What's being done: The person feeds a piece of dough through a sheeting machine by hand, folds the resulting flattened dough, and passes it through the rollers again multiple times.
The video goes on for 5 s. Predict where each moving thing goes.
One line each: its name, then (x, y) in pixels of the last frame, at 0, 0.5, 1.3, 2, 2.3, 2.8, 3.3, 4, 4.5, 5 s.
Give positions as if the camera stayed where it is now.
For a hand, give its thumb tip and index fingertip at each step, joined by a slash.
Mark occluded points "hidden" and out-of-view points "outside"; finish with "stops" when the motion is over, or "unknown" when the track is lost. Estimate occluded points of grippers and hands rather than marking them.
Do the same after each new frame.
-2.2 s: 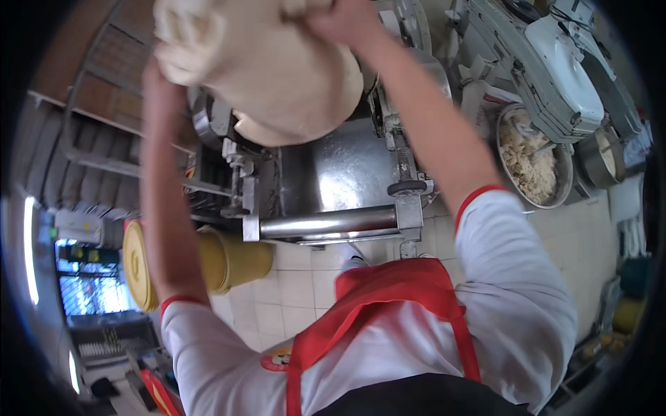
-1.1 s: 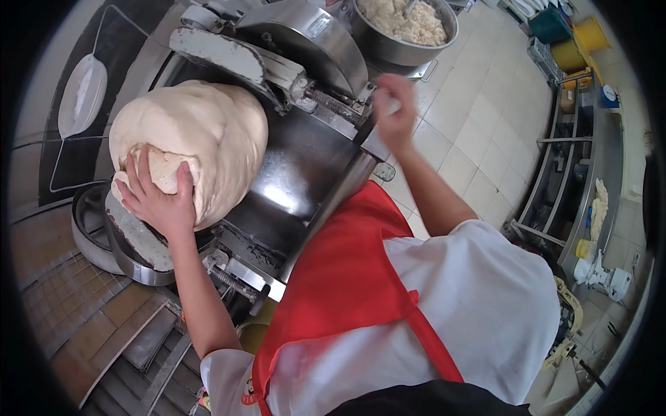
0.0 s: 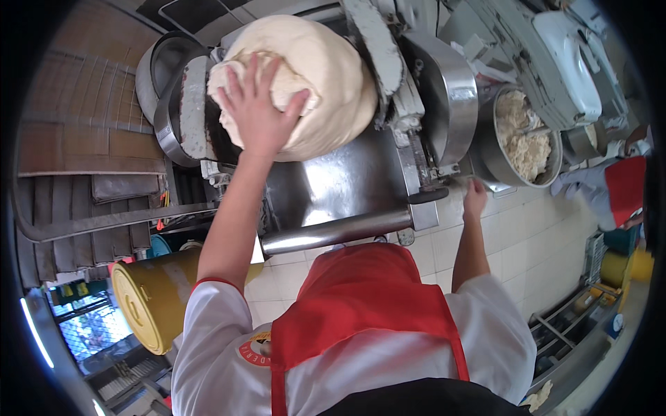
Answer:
large mass of pale dough: (295, 89) (263, 73) (271, 65) (268, 67) (268, 69) (271, 71) (275, 73) (283, 75) (280, 82) (325, 112)
left hand: (306, 92)/(279, 59) (288, 72)/(262, 38) (264, 60)/(251, 35) (263, 62)/(252, 38) (266, 59)/(251, 35) (272, 55)/(257, 32) (278, 61)/(261, 39) (281, 67)/(266, 46) (301, 150)/(309, 143) (303, 115)/(315, 105)
right hand: (469, 181)/(473, 180) (290, 63)/(285, 39) (286, 50)/(284, 28) (286, 56)/(283, 33) (278, 60)/(270, 36) (283, 65)/(278, 42) (291, 73)/(286, 51) (284, 59)/(279, 38) (301, 35)/(302, 20) (294, 76)/(301, 84)

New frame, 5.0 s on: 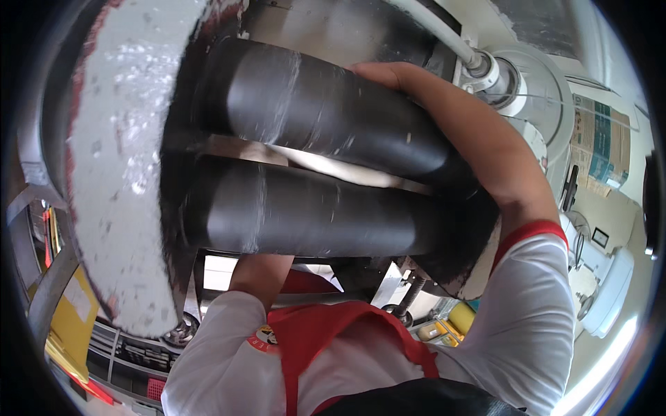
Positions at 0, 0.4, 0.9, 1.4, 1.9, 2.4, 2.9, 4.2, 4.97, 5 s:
large mass of pale dough: (338, 170) (361, 74) (385, 115) (351, 121) (335, 112) (380, 220) (326, 145) (331, 203) (330, 229) (326, 230)
left hand: (298, 140)/(324, 137) (300, 141)/(325, 136) (288, 144)/(318, 132) (269, 197)/(288, 169) (288, 243)/(274, 237) (421, 212)/(398, 204) (272, 244)/(216, 212) (269, 281)/(210, 244) (274, 273)/(285, 232) (274, 277)/(285, 238)
right hand: (332, 85)/(323, 92) (338, 50)/(334, 73) (321, 242)/(364, 199) (345, 195)/(337, 182) (311, 238)/(310, 231) (429, 195)/(437, 185) (332, 244)/(371, 217) (336, 267)/(385, 246) (334, 273)/(324, 235) (331, 275)/(322, 238)

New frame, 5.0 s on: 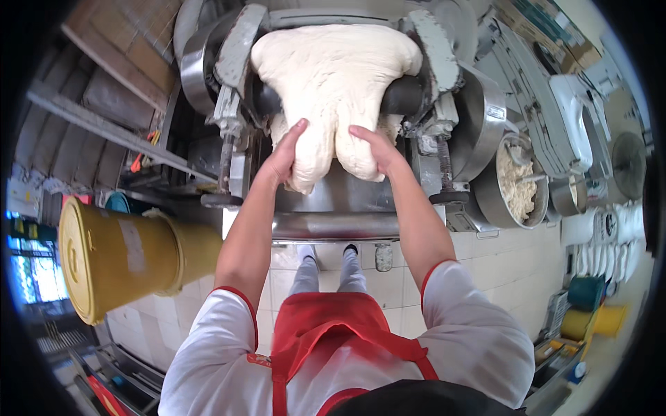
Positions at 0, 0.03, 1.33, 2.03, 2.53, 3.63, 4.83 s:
large mass of pale dough: (333, 94) (332, 96) (352, 109) (336, 99) (332, 121) (335, 117) (332, 110)
left hand: (302, 120)/(316, 128) (303, 126)/(318, 133) (317, 120)/(329, 120) (272, 132)/(287, 130) (317, 165)/(308, 144) (326, 171)/(299, 162) (323, 166)/(302, 159)
right hand: (350, 130)/(345, 127) (350, 136)/(346, 133) (355, 128)/(344, 132) (404, 126)/(393, 129) (349, 160)/(362, 144) (353, 171)/(376, 167) (359, 153)/(380, 143)

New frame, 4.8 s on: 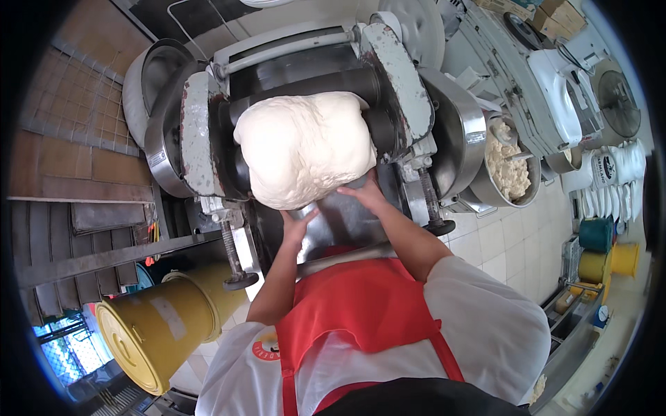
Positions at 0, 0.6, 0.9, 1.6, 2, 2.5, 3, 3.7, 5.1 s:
left hand: (313, 208)/(291, 202) (273, 181)/(268, 171) (269, 196)/(251, 186) (291, 177)/(290, 169) (278, 212)/(257, 203) (306, 196)/(297, 176) (263, 198)/(254, 189) (303, 192)/(295, 175) (287, 181)/(288, 175)
right hand: (343, 184)/(360, 166) (340, 161)/(346, 152) (366, 160)/(368, 149) (333, 167)/(339, 154) (360, 180)/(369, 167) (333, 191)/(332, 166) (373, 160)/(378, 149) (337, 166)/(334, 160) (329, 156)/(331, 154)

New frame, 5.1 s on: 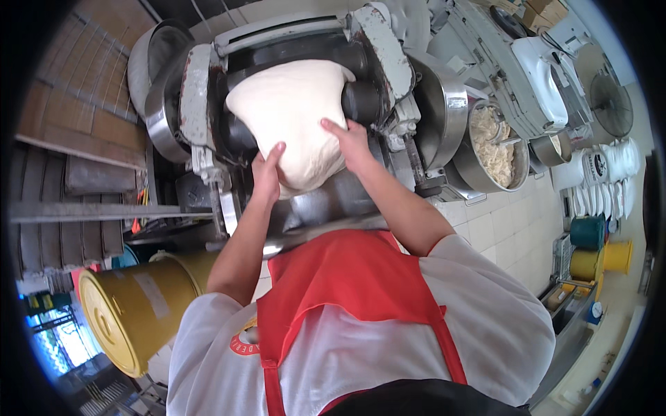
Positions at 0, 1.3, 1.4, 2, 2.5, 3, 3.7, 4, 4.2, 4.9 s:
left hand: (281, 144)/(282, 143) (270, 128)/(267, 130) (247, 156)/(235, 146) (214, 228)/(220, 224) (217, 232)/(218, 230) (300, 199)/(266, 188) (302, 167)/(302, 154) (286, 144)/(281, 139) (281, 140)/(275, 132) (312, 168)/(302, 152)
right hand: (323, 122)/(326, 124) (330, 126)/(333, 121) (351, 125)/(350, 117) (426, 183)/(427, 181) (436, 183)/(419, 180) (329, 194)/(350, 171) (321, 160)/(320, 147) (330, 129)/(327, 125) (341, 116)/(338, 115) (324, 170)/(329, 148)

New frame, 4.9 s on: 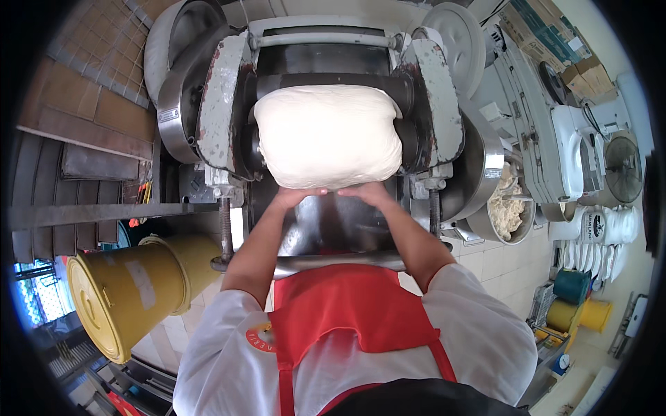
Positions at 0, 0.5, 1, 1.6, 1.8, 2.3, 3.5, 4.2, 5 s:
left hand: (328, 193)/(319, 171) (314, 161)/(320, 159) (292, 195)/(279, 173) (325, 201)/(324, 178) (323, 192)/(322, 169) (288, 175)/(285, 154) (285, 151)/(283, 138) (323, 191)/(318, 169) (303, 201)/(274, 189)
right hand: (340, 197)/(348, 173) (354, 167)/(349, 158) (384, 162)/(381, 153) (344, 199)/(344, 175) (348, 187)/(348, 165) (389, 152)/(388, 145) (379, 150)/(379, 139) (343, 190)/(347, 167) (356, 202)/(363, 194)

